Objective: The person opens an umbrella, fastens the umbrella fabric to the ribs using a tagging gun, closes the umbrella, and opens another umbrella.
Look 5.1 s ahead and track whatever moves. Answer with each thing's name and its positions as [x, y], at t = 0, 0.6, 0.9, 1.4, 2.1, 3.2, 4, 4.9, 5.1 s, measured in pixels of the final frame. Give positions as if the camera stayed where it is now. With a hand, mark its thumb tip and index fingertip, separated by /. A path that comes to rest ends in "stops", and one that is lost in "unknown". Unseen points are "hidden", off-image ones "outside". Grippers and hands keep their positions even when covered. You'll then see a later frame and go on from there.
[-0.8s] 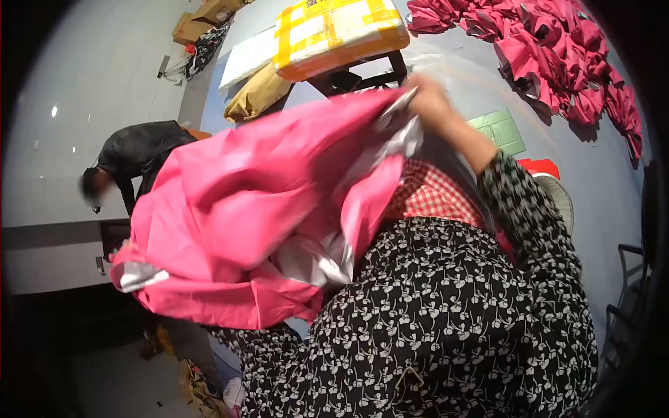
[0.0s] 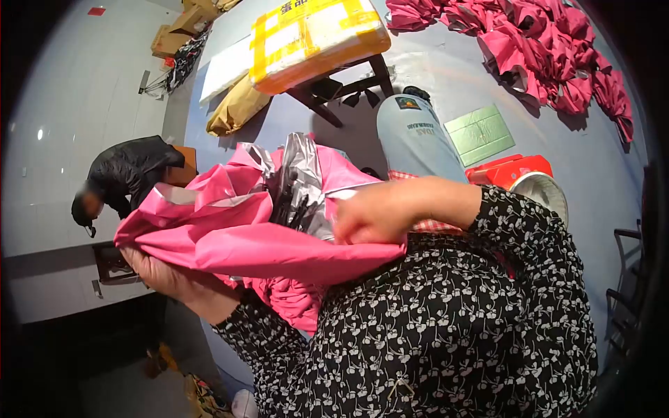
pink umbrella with silver lining: [272, 214] [282, 181] [314, 179] [324, 175] outside hidden [198, 33] [313, 31] [312, 11]
left hand: [124, 230]/[138, 205] [188, 217]/[189, 207] [299, 197]/[296, 191] [285, 172]/[279, 158] [411, 152]/[429, 160] [532, 303]/[525, 306] [224, 187]/[210, 190] [192, 203]/[195, 201] [173, 192]/[174, 186]
right hand: [352, 246]/[338, 247] [326, 196]/[337, 187] [334, 193]/[347, 185] [413, 181]/[402, 159] outside/[421, 0] unknown

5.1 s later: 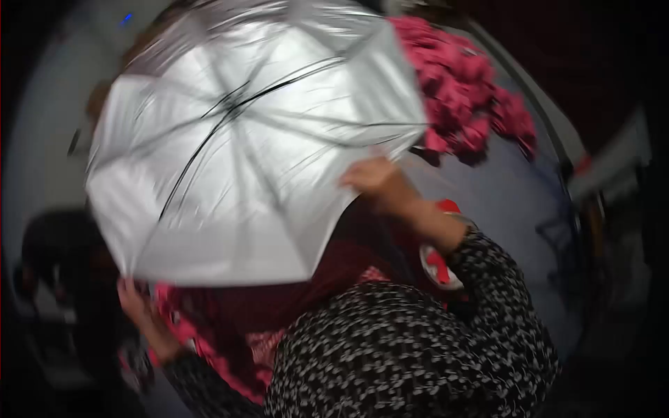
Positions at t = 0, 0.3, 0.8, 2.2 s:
pink umbrella with silver lining: [246, 125] [169, 150] [123, 133] [182, 183]
left hand: [124, 272]/[123, 266] [71, 222]/[76, 210] [100, 244]/[108, 249] [115, 295]/[121, 304]
right hand: [362, 185]/[351, 179] [404, 91]/[411, 67] [272, 191]/[270, 184] [234, 253]/[223, 234]

